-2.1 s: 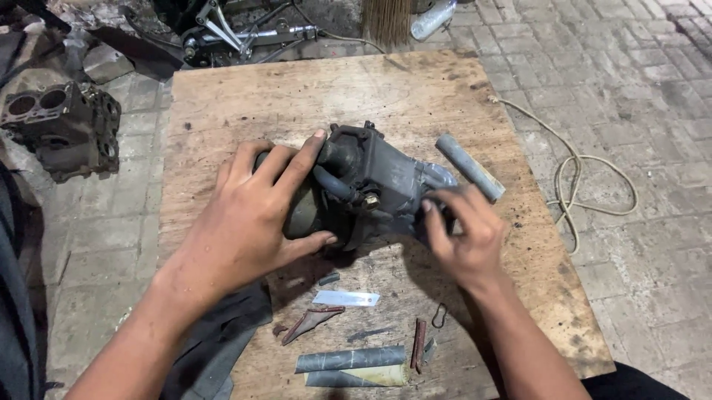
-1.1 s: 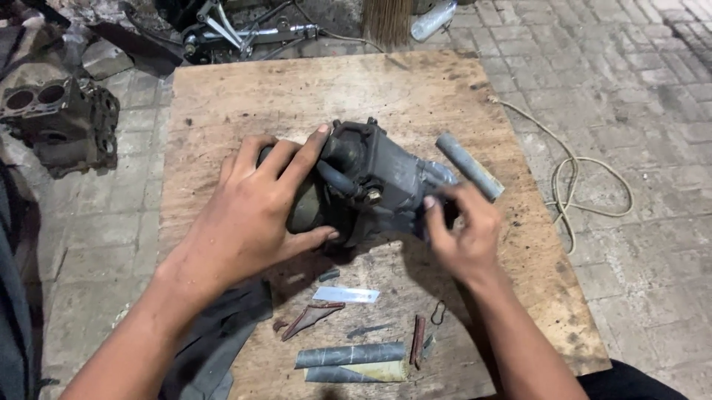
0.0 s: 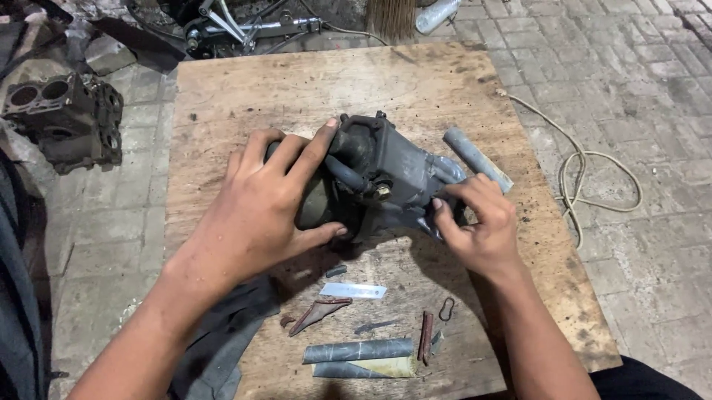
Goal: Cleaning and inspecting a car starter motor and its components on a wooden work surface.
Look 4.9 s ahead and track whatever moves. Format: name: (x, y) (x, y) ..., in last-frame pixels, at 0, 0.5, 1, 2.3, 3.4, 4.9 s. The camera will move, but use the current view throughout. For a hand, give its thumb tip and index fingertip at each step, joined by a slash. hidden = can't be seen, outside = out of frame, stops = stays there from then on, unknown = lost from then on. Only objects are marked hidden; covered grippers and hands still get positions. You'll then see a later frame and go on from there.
small folded sandpaper piece: (436, 199) (429, 213) (426, 213) (460, 197) (420, 210) (413, 207)
left hand: (341, 234)/(332, 123) (342, 234)/(331, 122) (342, 234)/(331, 122) (564, 232)/(551, 219) (345, 213)/(310, 117) (339, 211)/(313, 125)
right hand: (439, 204)/(441, 193) (423, 224)/(434, 216) (423, 222)/(435, 217) (461, 203)/(463, 194) (425, 215)/(432, 208) (423, 209)/(421, 205)

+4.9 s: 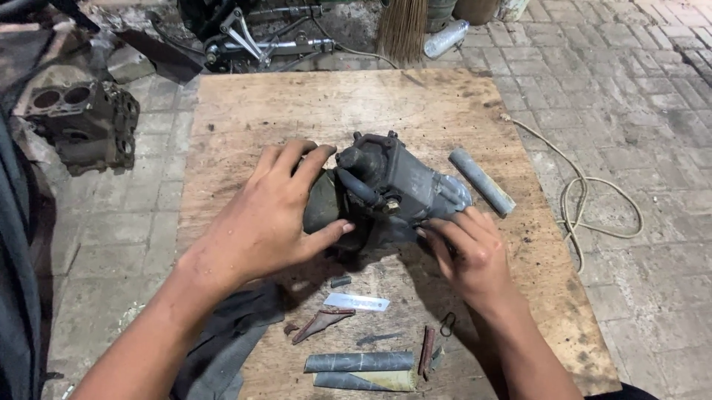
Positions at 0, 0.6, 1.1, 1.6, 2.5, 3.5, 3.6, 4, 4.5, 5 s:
small folded sandpaper piece: (421, 228) (428, 231) (413, 231) (416, 234) (423, 234) (462, 210) (459, 213) (444, 223) (428, 230) (431, 232)
right hand: (430, 230)/(428, 227) (436, 236)/(431, 224) (418, 242)/(419, 237) (424, 240)/(423, 233) (426, 245)/(429, 237) (464, 208)/(479, 202) (456, 217)/(466, 210) (447, 234)/(452, 223) (444, 239)/(433, 238) (441, 235)/(435, 233)

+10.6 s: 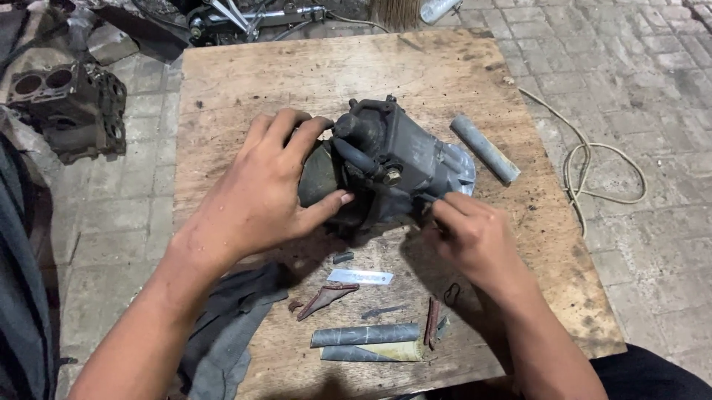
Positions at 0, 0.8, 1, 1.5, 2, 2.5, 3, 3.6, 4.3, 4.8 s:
small folded sandpaper piece: (426, 200) (430, 211) (450, 202) (427, 201) (427, 201) (425, 206) (430, 203) (476, 179) (478, 183) (490, 181)
right hand: (442, 213)/(432, 218) (428, 228)/(430, 228) (453, 198)/(458, 196) (440, 214)/(431, 208) (436, 212)/(435, 209) (427, 217)/(433, 218) (429, 212)/(434, 213) (482, 183)/(488, 178) (483, 192)/(483, 173) (490, 191)/(489, 175)

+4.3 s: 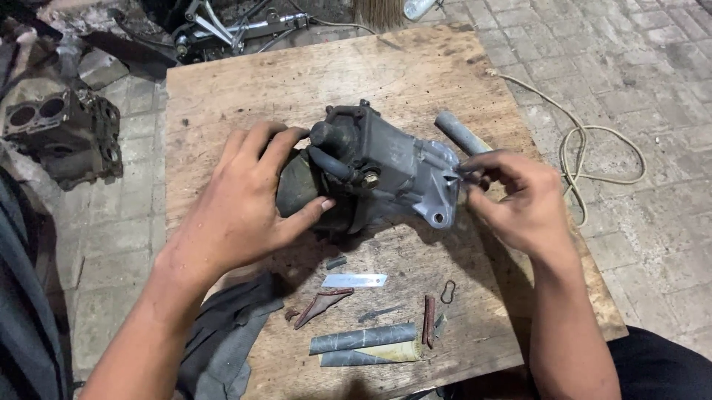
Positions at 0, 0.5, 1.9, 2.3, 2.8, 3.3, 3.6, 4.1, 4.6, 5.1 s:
small folded sandpaper piece: (459, 178) (472, 174) (441, 174) (447, 181) (454, 199) (443, 175) (443, 180) (437, 175) (444, 184) (413, 197)
left hand: (328, 203)/(299, 134) (325, 202)/(306, 131) (332, 202)/(310, 132) (327, 204)/(309, 140) stops
right hand: (465, 186)/(463, 167) (474, 184)/(471, 168) (435, 214)/(442, 176) (451, 228)/(443, 182) (471, 264)/(449, 211) (463, 240)/(441, 182) (488, 248)/(441, 191) (480, 242)/(435, 187) (478, 251)/(441, 197) (454, 264)/(411, 209)

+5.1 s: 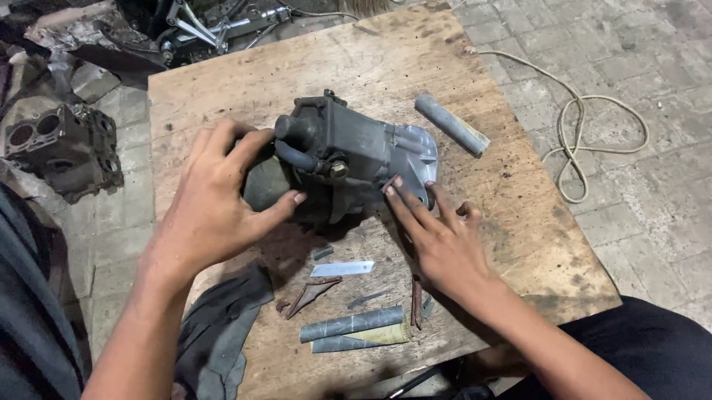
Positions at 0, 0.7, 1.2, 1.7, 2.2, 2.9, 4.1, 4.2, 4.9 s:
small folded sandpaper piece: (392, 183) (405, 144) (401, 159) (400, 152) (410, 153) (415, 157) (420, 138) (410, 139) (416, 138)
right hand: (438, 246)/(390, 195) (429, 223)/(401, 155) (418, 235)/(394, 173) (418, 226)/(397, 162) (413, 200)/(407, 153) (416, 174)/(417, 158) (421, 146)/(418, 134) (416, 144)/(410, 138) (423, 146)/(414, 137)

